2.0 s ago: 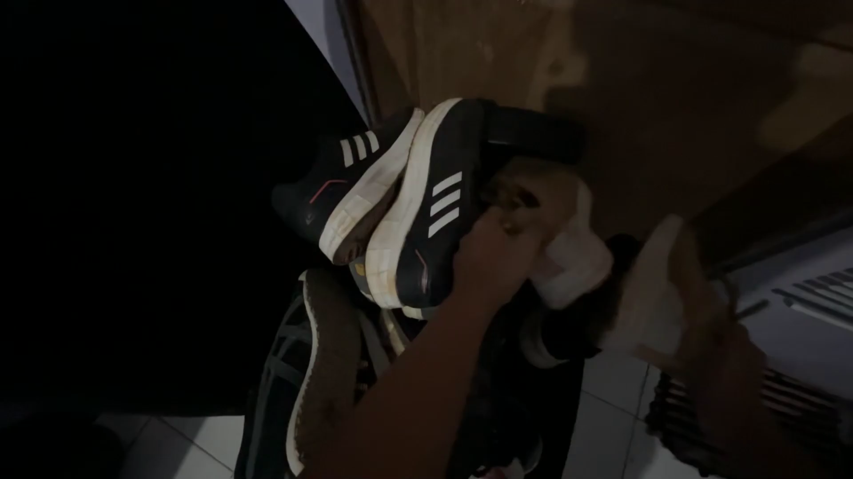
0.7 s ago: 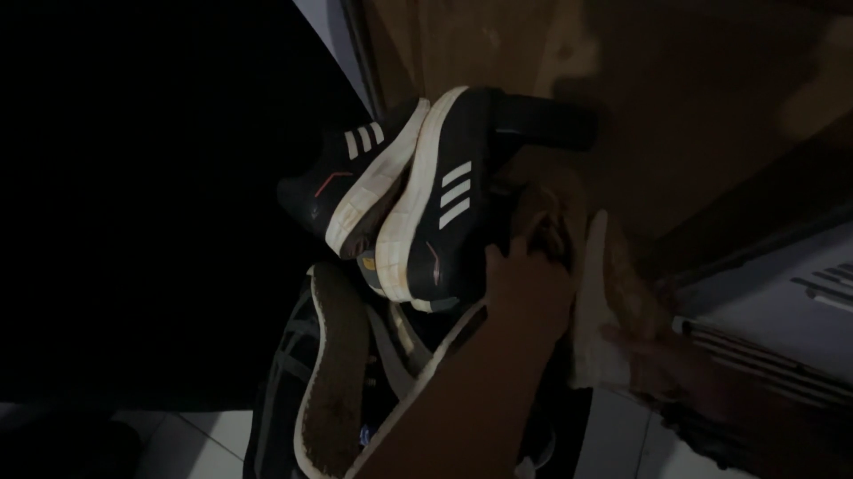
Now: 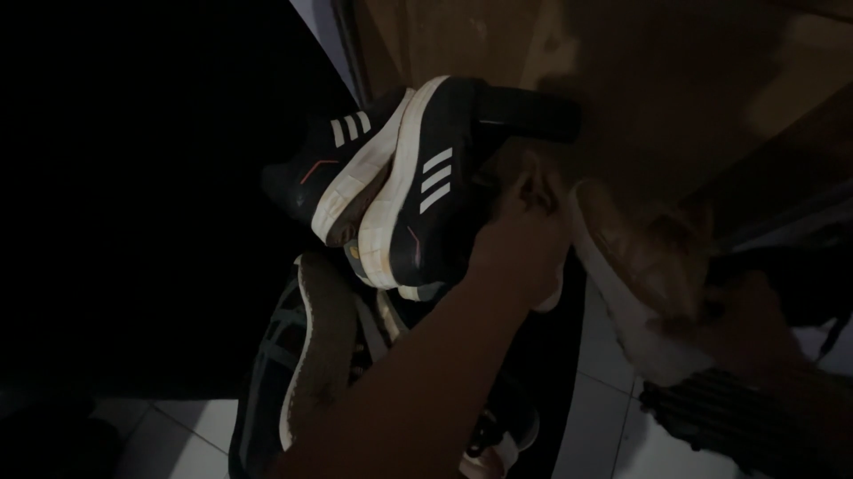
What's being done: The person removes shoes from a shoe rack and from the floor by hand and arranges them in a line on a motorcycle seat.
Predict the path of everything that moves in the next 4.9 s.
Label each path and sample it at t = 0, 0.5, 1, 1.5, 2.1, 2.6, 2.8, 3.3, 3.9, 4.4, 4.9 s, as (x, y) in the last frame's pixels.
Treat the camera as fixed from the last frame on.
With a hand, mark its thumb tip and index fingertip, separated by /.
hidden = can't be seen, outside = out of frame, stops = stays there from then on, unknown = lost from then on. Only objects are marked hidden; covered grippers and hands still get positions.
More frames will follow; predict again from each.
tan sneaker with white sole (left): (536, 220) (548, 215) (126, 174) (184, 268) (157, 269) stops
tan sneaker with white sole (right): (642, 279) (688, 245) (537, 284) (419, 342) (392, 319) (371, 324) (370, 320) (387, 326) (358, 327) (365, 324) (336, 354)
black shoe: (786, 282) outside outside (699, 187) (578, 256) (528, 306) (565, 322) (573, 323) (566, 321) (579, 305) (560, 346)
left hand: (544, 268)/(547, 230) (579, 226)/(548, 168) (340, 218)/(321, 168) (321, 382)/(341, 345) (418, 445)/(430, 290) (449, 471)/(412, 280) (444, 475)/(414, 279) (443, 463)/(427, 289) (429, 444)/(389, 274) outside/(404, 270) outside/(382, 254)
right hand: (646, 319)/(692, 289) (697, 293)/(741, 280) (561, 313)/(650, 262) (431, 391)/(476, 326) (427, 404)/(485, 347) (539, 301)/(558, 258) (597, 349)/(581, 299) (570, 391)/(561, 363) (566, 385)/(569, 365) (554, 378)/(568, 364) (461, 262)/(476, 226)

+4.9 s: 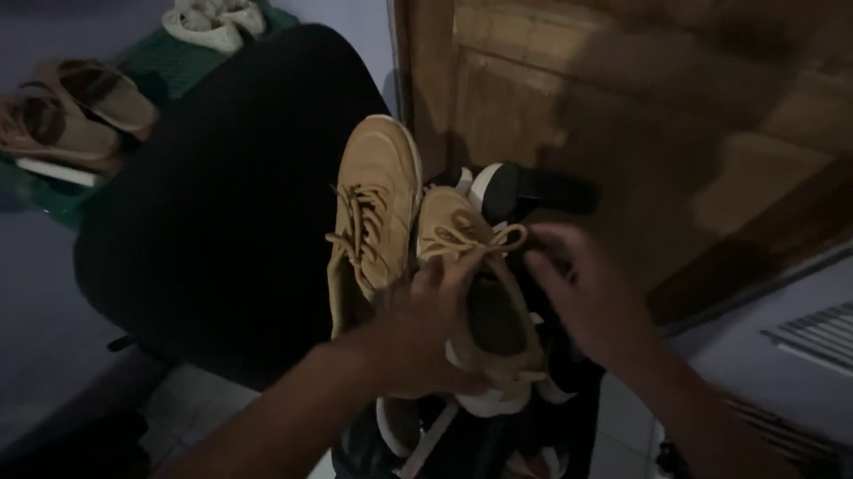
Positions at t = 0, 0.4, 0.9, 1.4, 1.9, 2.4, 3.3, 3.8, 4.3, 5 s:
tan sneaker with white sole (right): (477, 293) (494, 350) (571, 398) hidden hidden hidden hidden hidden hidden hidden
left hand: (487, 399)/(481, 247) (450, 368)/(482, 307) (689, 302)/(660, 233) outside unknown
right hand: (532, 258)/(539, 237) (520, 369)/(525, 308) outside/(819, 253) unknown

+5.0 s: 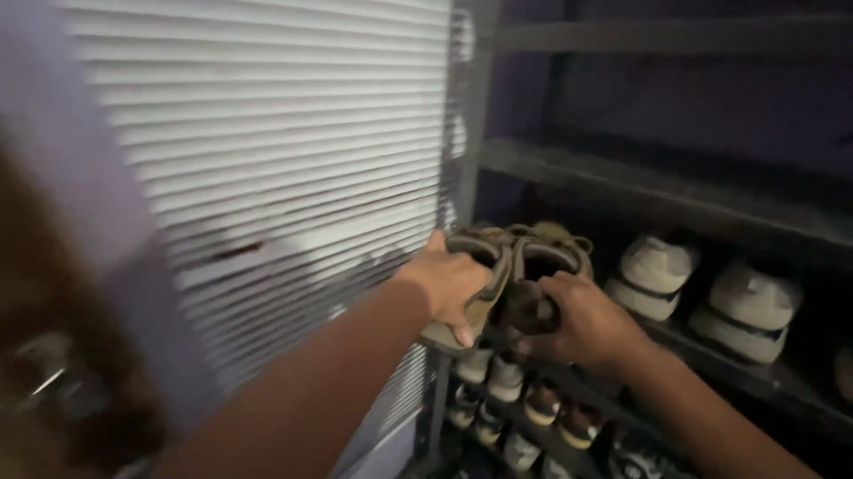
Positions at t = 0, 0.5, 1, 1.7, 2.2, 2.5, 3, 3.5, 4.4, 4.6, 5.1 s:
brown hiking shoe (left): (469, 286) outside hidden hidden hidden hidden hidden hidden hidden hidden hidden
brown hiking shoe (right): (544, 286) (389, 452) hidden hidden hidden hidden hidden hidden hidden hidden hidden
left hand: (461, 348)/(469, 302) outside unknown
right hand: (518, 349)/(528, 300) outside/(374, 441) unknown

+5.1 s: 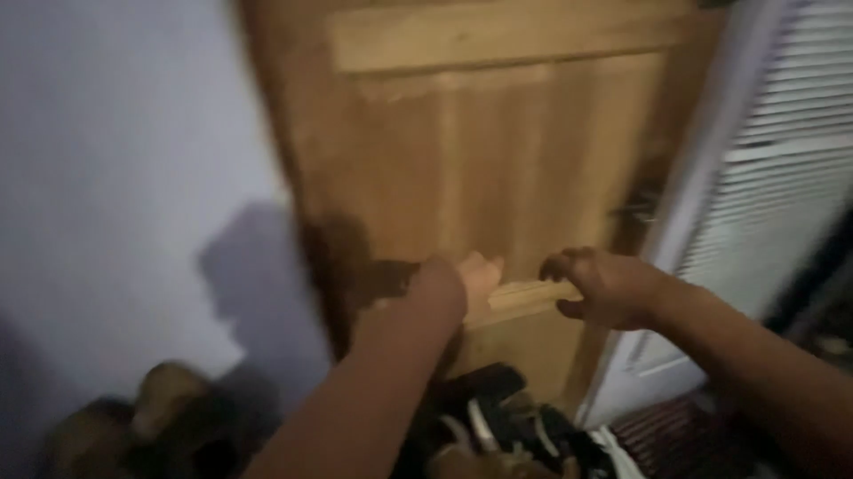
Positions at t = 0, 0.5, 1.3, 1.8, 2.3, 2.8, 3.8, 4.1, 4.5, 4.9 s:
white sneaker with black heel stripe (left): hidden outside outside outside outside outside outside outside (629, 344) outside
white sneaker with black heel stripe (right): hidden outside outside outside outside outside outside outside (738, 307) outside
left hand: (483, 302)/(482, 278) outside outside outside outside outside outside outside (815, 400)/(693, 296) unknown
right hand: (561, 308)/(546, 276) outside outside outside outside outside outside outside (807, 359)/(759, 286) outside

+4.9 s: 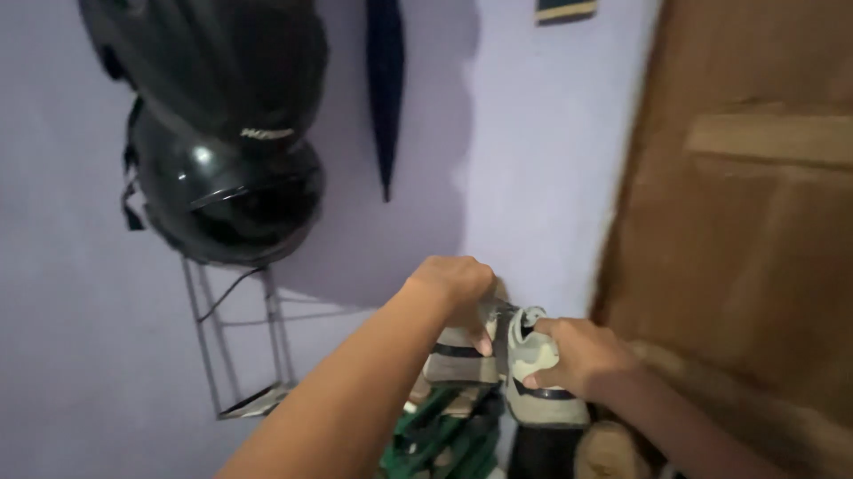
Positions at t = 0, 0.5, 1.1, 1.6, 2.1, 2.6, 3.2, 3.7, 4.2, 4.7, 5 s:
white sneaker with black heel stripe (left): (464, 339) (334, 376) (355, 369) (369, 385) (384, 381) (366, 380) stops
white sneaker with black heel stripe (right): (540, 370) (386, 345) (388, 346) (408, 354) (419, 353) (406, 350) (452, 346) stops
left hand: (481, 354)/(470, 310) (325, 381)/(324, 351) (359, 396)/(356, 367) (353, 404)/(365, 384) (381, 393)/(387, 378) (371, 395)/(358, 369) (379, 373)/(377, 369) (561, 330)/(561, 326) outside outside unknown
right hand: (531, 386)/(535, 344) (372, 358)/(381, 319) (382, 379)/(383, 360) (405, 411)/(408, 379) (414, 394)/(418, 375) (402, 392)/(412, 367) (424, 359)/(417, 334) (609, 334)/(602, 308) outside unknown

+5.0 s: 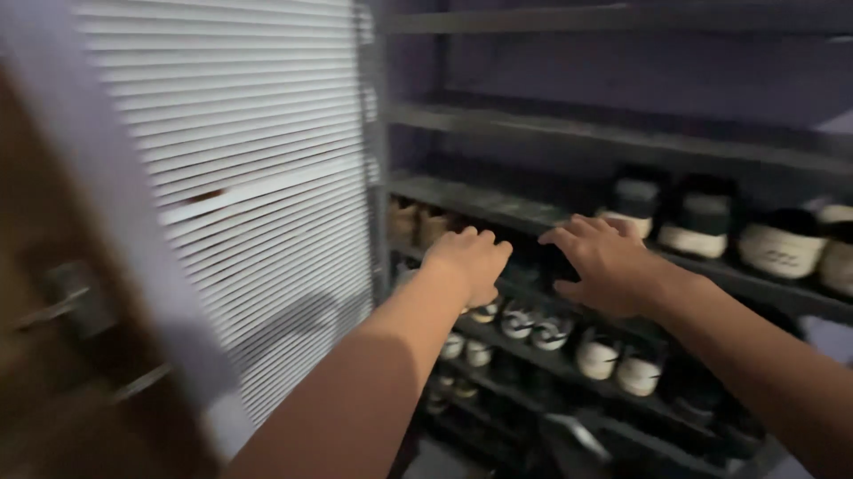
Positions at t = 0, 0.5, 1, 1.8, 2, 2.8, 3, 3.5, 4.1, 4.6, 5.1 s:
left hand: (486, 292)/(495, 258) (600, 261)/(619, 222) (373, 288)/(364, 274) outside outside outside outside outside outside outside outside
right hand: (562, 293)/(547, 234) (676, 250)/(686, 187) (456, 280)/(440, 258) outside outside outside outside outside outside outside outside

